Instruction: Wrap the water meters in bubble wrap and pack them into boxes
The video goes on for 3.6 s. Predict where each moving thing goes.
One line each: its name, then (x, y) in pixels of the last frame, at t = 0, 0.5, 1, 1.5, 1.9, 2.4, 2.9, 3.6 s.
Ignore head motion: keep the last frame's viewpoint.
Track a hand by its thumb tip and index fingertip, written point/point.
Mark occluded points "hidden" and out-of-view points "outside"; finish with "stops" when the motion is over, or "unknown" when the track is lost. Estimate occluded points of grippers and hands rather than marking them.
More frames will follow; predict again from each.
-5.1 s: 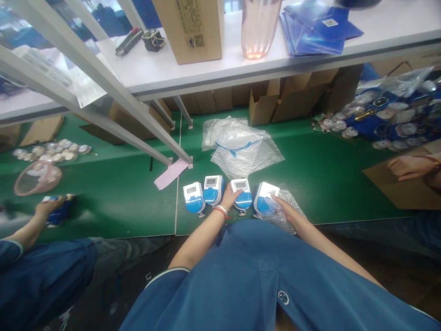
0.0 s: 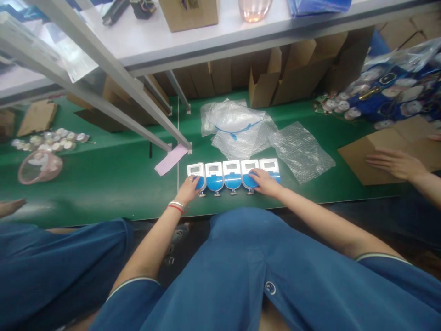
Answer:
left hand: (201, 189)/(202, 178) (204, 180)/(205, 167) (219, 184)/(222, 171) (226, 183)/(230, 171) (237, 182)/(240, 170) (223, 188)/(221, 171) (212, 172)/(214, 160) (199, 194)/(202, 183)
right hand: (254, 188)/(248, 176) (260, 172)/(259, 161) (274, 179)/(270, 168) (277, 170)/(274, 160) (287, 177)/(292, 164) (290, 205)/(294, 194) (289, 205)/(290, 196) (295, 234)/(293, 225)

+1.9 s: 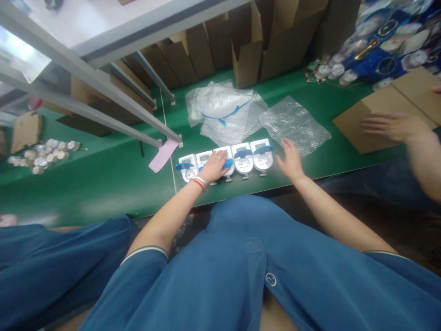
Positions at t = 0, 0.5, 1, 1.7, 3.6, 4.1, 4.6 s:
clear bubble wrap bag: (295, 127) (295, 127) (295, 127) (295, 127) (305, 135) (341, 211) (307, 214)
left hand: (228, 168)/(229, 155) (215, 175)/(211, 159) (201, 162)/(202, 149) (190, 184)/(192, 173) unknown
right hand: (278, 156)/(282, 141) (285, 184)/(288, 173) (284, 184)/(285, 175) (292, 211)/(290, 202) (327, 158)/(321, 156) (371, 212)/(354, 213) (314, 170)/(305, 172)

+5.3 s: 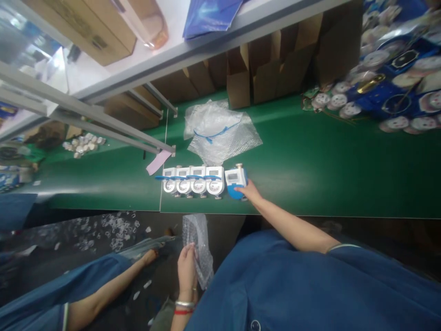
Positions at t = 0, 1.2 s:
white and blue water meter: (236, 182) (309, 195)
clear bubble wrap bag: (198, 246) (301, 209)
left hand: (195, 246)/(195, 245) (290, 191)/(288, 188)
right hand: (237, 189)/(240, 179) (336, 181)/(314, 193)

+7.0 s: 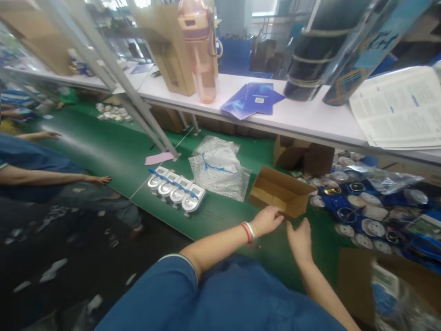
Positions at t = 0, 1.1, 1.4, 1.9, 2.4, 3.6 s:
white and blue water meter: (193, 199) (193, 199) (193, 199) (204, 210) (214, 221) (194, 244)
clear bubble wrap bag: (219, 169) (167, 156) (131, 177) (50, 272) (91, 279) (173, 235)
left hand: (284, 219)/(284, 214) (148, 183)/(155, 182) (128, 178)/(135, 180) (24, 302)/(36, 299) (98, 273)/(100, 271) (169, 230)/(176, 225)
right hand: (289, 223)/(302, 214) (176, 172)/(177, 172) (154, 196)/(154, 194) unknown

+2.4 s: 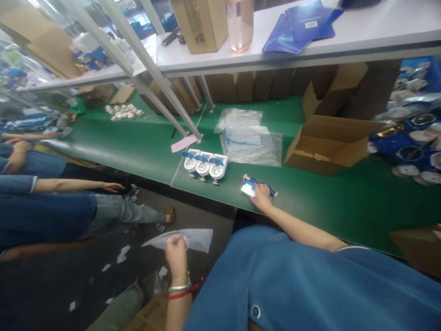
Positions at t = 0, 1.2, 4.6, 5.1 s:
white and blue water meter: (256, 188) (251, 207) hidden (316, 185)
clear bubble wrap bag: (183, 240) (244, 194) hidden (355, 176)
small brown cardboard box: (327, 147) (327, 147) (318, 162) (331, 171)
left hand: (182, 237)/(181, 237) (237, 191)/(239, 188) (300, 167)/(302, 157) (326, 184)/(333, 171)
right hand: (252, 197)/(255, 184) (261, 214)/(253, 200) unknown

